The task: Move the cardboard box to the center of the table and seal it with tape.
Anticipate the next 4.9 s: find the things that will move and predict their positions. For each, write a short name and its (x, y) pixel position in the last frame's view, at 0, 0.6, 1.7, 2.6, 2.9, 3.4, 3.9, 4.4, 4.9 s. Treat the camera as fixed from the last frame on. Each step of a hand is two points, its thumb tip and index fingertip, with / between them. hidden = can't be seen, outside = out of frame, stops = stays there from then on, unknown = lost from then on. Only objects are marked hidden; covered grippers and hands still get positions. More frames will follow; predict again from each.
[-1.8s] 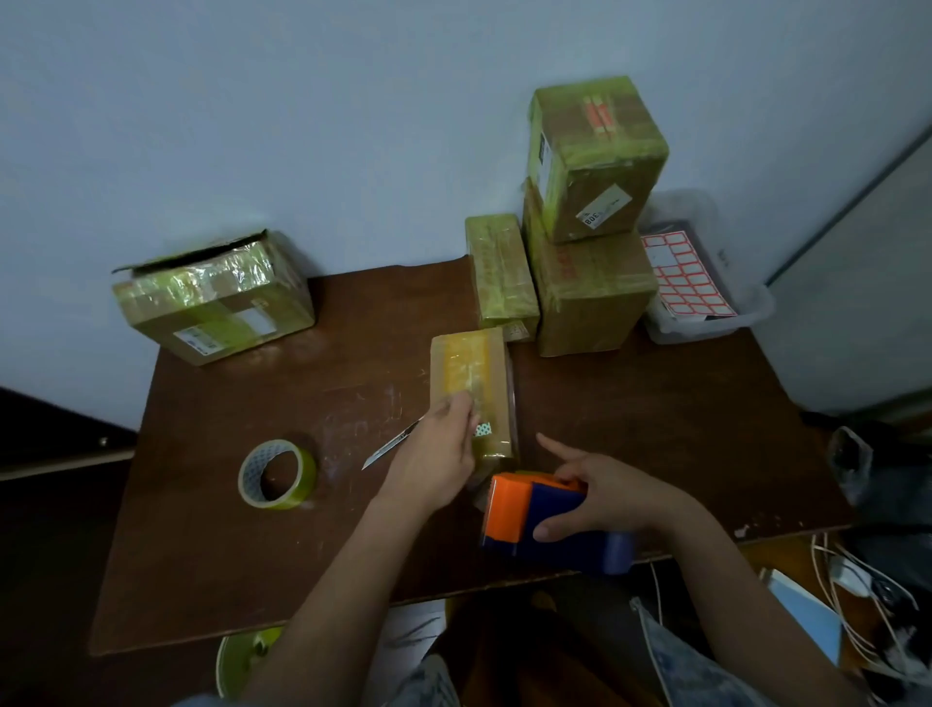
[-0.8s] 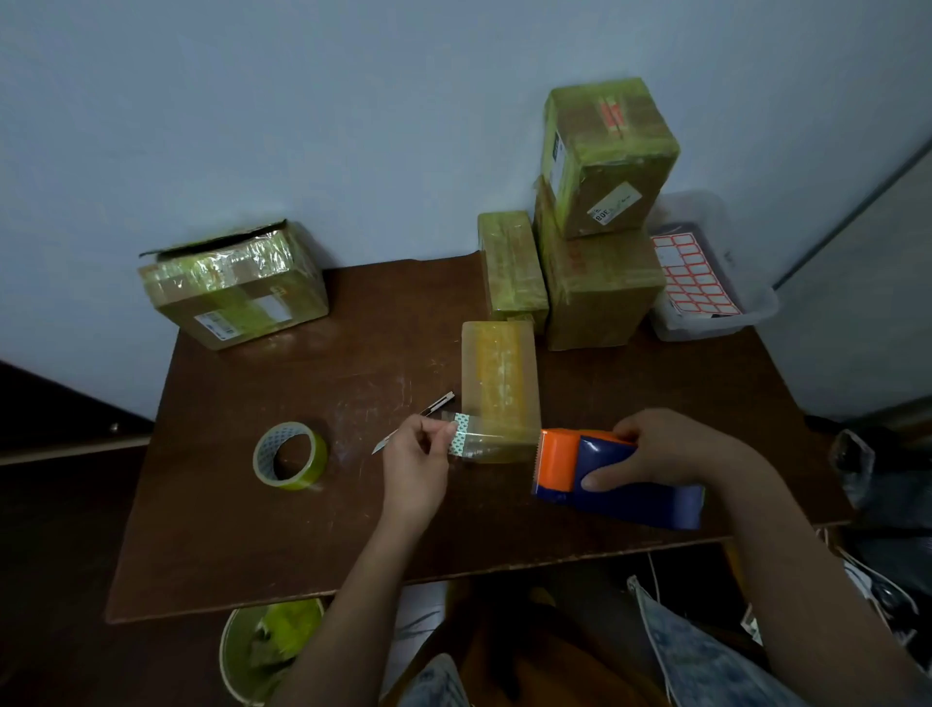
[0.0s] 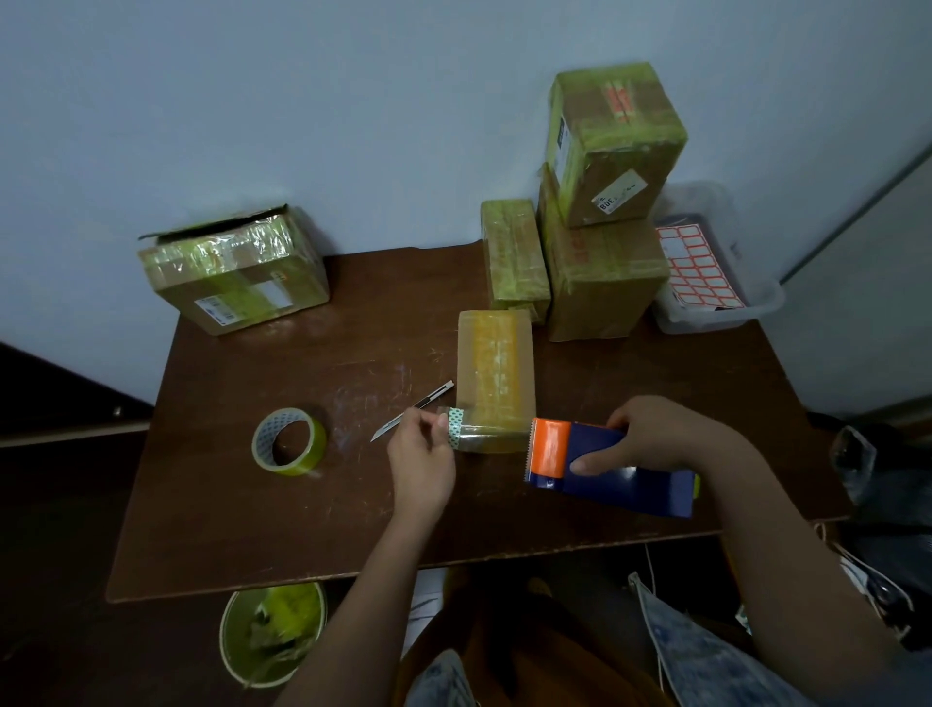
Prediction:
small cardboard box with amber tape: (495, 379) (495, 379) (495, 379) (491, 376) (506, 375) (505, 368) (510, 369) stops
blue and orange tape dispenser: (609, 468) (623, 446) (619, 443) (599, 441) (600, 449) (597, 452) (610, 457) (636, 468) (615, 457)
left hand: (437, 415)/(440, 429) (440, 407)/(445, 419) (438, 417)/(443, 427) (443, 420)/(451, 408) (445, 414)/(428, 373) (502, 446)/(511, 401) (507, 433)/(524, 398) stops
right hand: (567, 462)/(597, 451) (591, 439)/(612, 431) (576, 435)/(614, 409) (565, 441)/(591, 429) (567, 447)/(591, 435) (564, 447)/(586, 437) (587, 454)/(602, 445) (581, 444)/(638, 443) (550, 433)/(598, 419)

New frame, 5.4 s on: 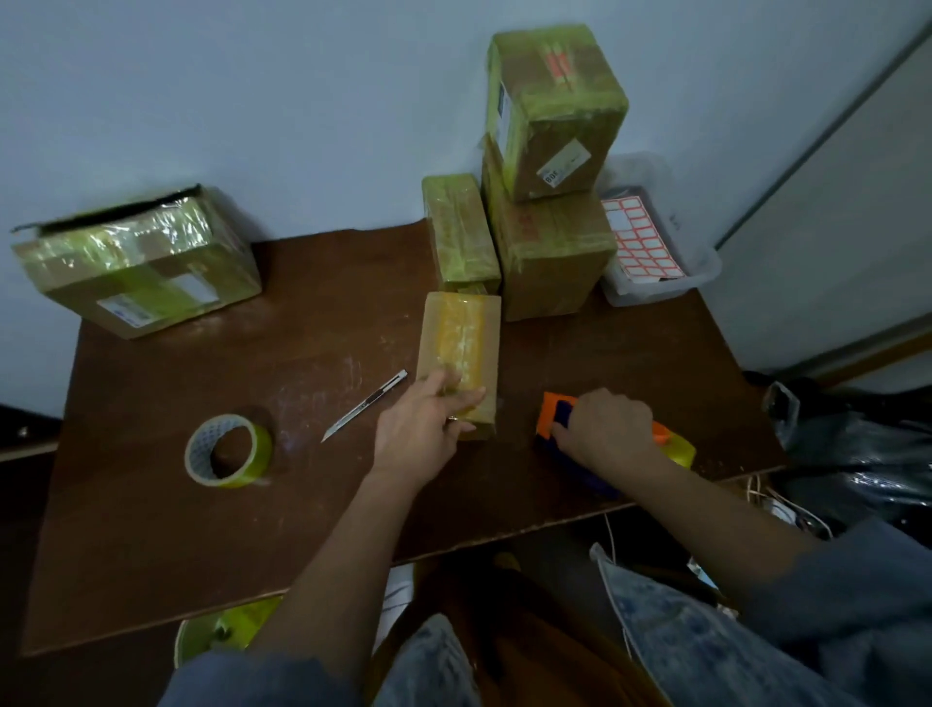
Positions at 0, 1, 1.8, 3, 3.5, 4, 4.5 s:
small cardboard box with amber tape: (459, 361) (445, 357) (435, 361) (442, 361) (442, 364) (412, 394) (360, 349)
blue and orange tape dispenser: (612, 442) (597, 427) stops
left hand: (470, 422)/(484, 385) (442, 410)/(444, 377) (447, 432)/(430, 388) (423, 377)/(393, 357) (398, 374)/(401, 356) (364, 352)/(329, 338) (235, 307)/(277, 316)
right hand: (549, 420)/(589, 429) (491, 400)/(496, 366) (461, 424)/(475, 361) (436, 381)/(470, 328) (472, 357)/(476, 328) (453, 360)/(442, 338) (410, 329)/(402, 330)

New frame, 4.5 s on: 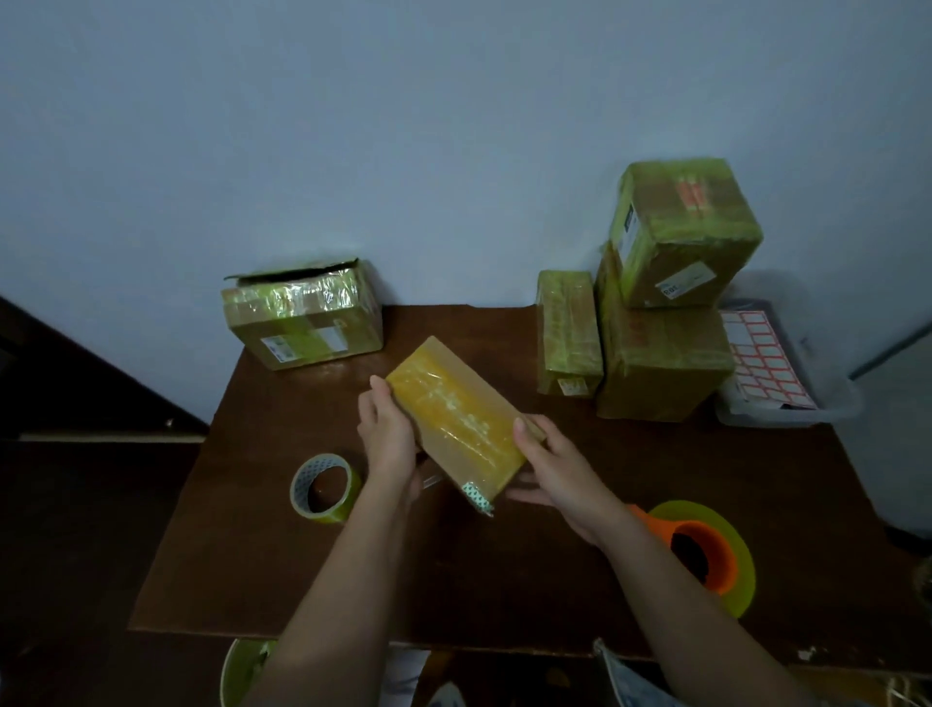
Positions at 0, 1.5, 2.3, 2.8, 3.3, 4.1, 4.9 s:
small cardboard box with amber tape: (459, 421) (503, 333) stops
blue and orange tape dispenser: (699, 554) (699, 554) (699, 554) (699, 554) (699, 554) (673, 546) (703, 534)
flapped cardboard box with green-yellow tape: (304, 315) (293, 299) (387, 369) (460, 521) (479, 521) (476, 516) (474, 539)
left hand: (371, 372)/(398, 382) (258, 295)/(231, 309) (325, 357)/(325, 370) (391, 502)/(388, 522) (450, 504)/(433, 456) (500, 532)/(521, 476) (542, 484)/(572, 470)
right hand: (512, 417)/(503, 414) (339, 292)/(370, 279) (447, 348)/(471, 360) (531, 483)/(547, 498) (542, 514)/(596, 493) (617, 574)/(680, 559) (668, 575)/(697, 546)

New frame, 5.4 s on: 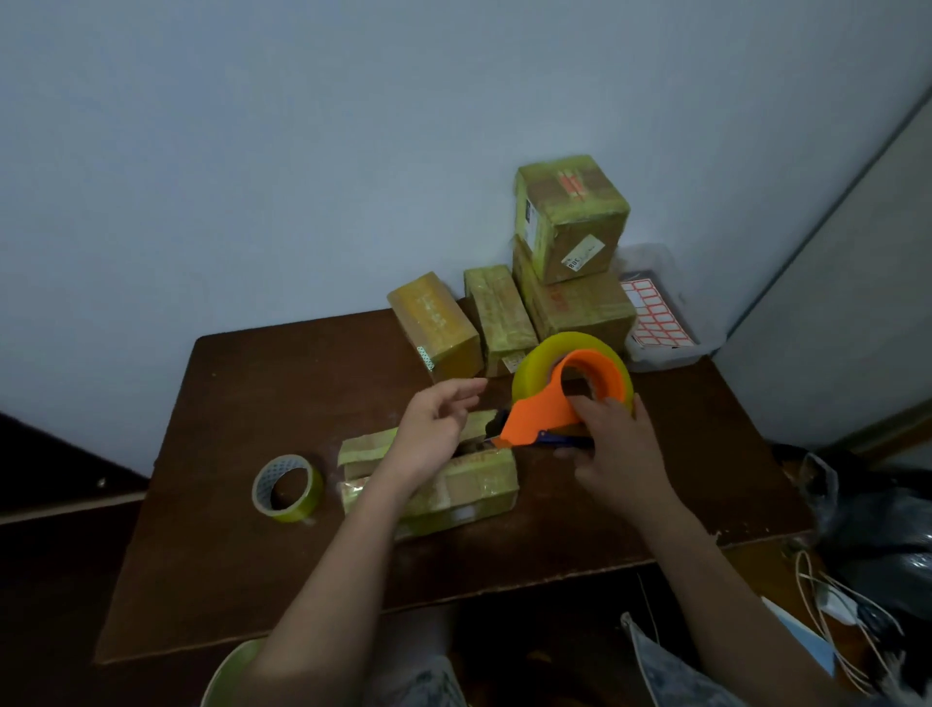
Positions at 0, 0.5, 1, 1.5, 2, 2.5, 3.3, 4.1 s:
blue and orange tape dispenser: (565, 394) (499, 401) (484, 395) (492, 391) (490, 386) (485, 385) (458, 432) (427, 406)
left hand: (458, 411)/(489, 381) (435, 447)/(436, 430) (414, 417)/(419, 375) (433, 419)/(442, 393) (437, 416)/(434, 399) (440, 430)/(444, 401) (409, 414)/(422, 418) (386, 406)/(404, 413)
right hand: (560, 448)/(563, 395) (496, 441)/(497, 391) (492, 437)/(475, 390) (525, 442)/(500, 397) (513, 437)/(498, 388) (519, 440)/(494, 389) (476, 450)/(457, 386) (419, 376)/(409, 362)

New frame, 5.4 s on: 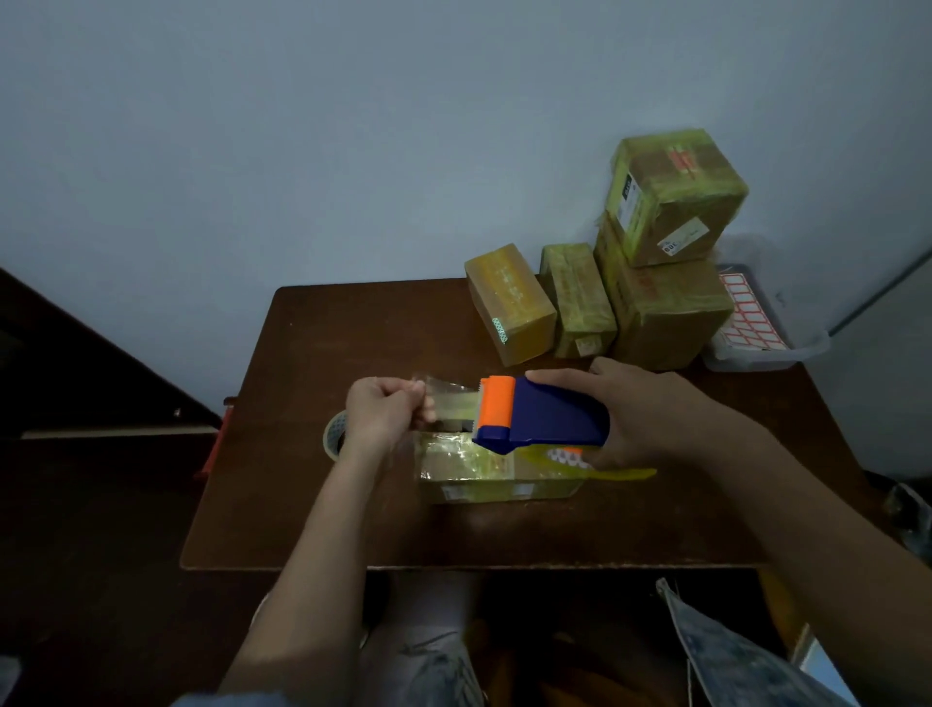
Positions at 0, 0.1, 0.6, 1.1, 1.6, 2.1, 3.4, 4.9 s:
blue and orange tape dispenser: (550, 417) (546, 416) (515, 400) (507, 377) (483, 398) (479, 400) (491, 403) (562, 405)
left hand: (419, 388)/(430, 399) (417, 393)/(429, 408) (397, 401)/(413, 414) (378, 381)/(390, 381) (391, 419)/(402, 425) (401, 422)/(413, 434) (466, 462)/(438, 394) (463, 464)/(445, 396)
right hand: (568, 453)/(526, 360) (564, 448)/(522, 359) (535, 405)/(469, 342) (530, 392)/(467, 319) (499, 395)/(443, 353) (497, 398)/(438, 359) (528, 407)/(449, 371) (589, 432)/(531, 383)

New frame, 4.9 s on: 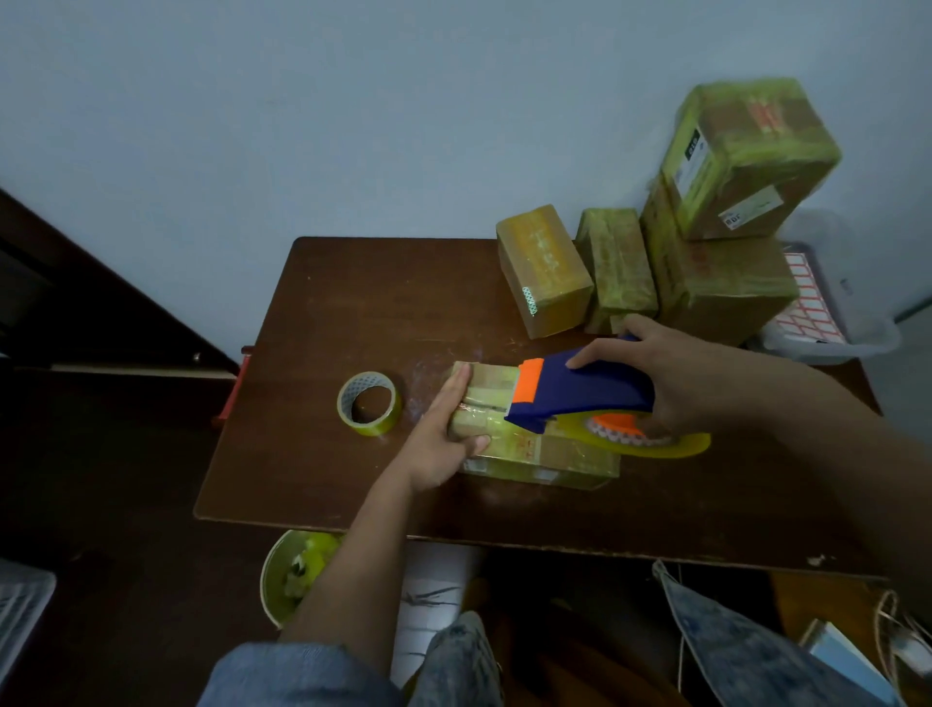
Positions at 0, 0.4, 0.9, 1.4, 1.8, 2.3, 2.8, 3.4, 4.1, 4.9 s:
blue and orange tape dispenser: (597, 394) (643, 412) (709, 433) (729, 444) (725, 444) (744, 460) (706, 457) (688, 474) (687, 477) (727, 478)
flapped cardboard box with green-yellow tape: (532, 434) (535, 429) (537, 428) (539, 428) (538, 429) (540, 428) (538, 428) (542, 425) (542, 408) (547, 402)
left hand: (481, 442)/(466, 370) (481, 441)/(469, 368) (480, 440)/(469, 368) (480, 441)/(468, 368) (481, 443)/(470, 368) (482, 442)/(471, 366) (483, 440)/(472, 366) (553, 456)/(503, 389) (594, 443)/(612, 393) (631, 420)/(627, 373)
right hand: (623, 424)/(564, 366) (674, 453)/(617, 382) (747, 479)/(690, 399) (765, 488)/(722, 412) (768, 489)/(721, 415) (804, 540)/(736, 438) (775, 488)/(701, 425) (726, 526)/(692, 451) (710, 524)/(688, 450) (757, 524)/(726, 445)

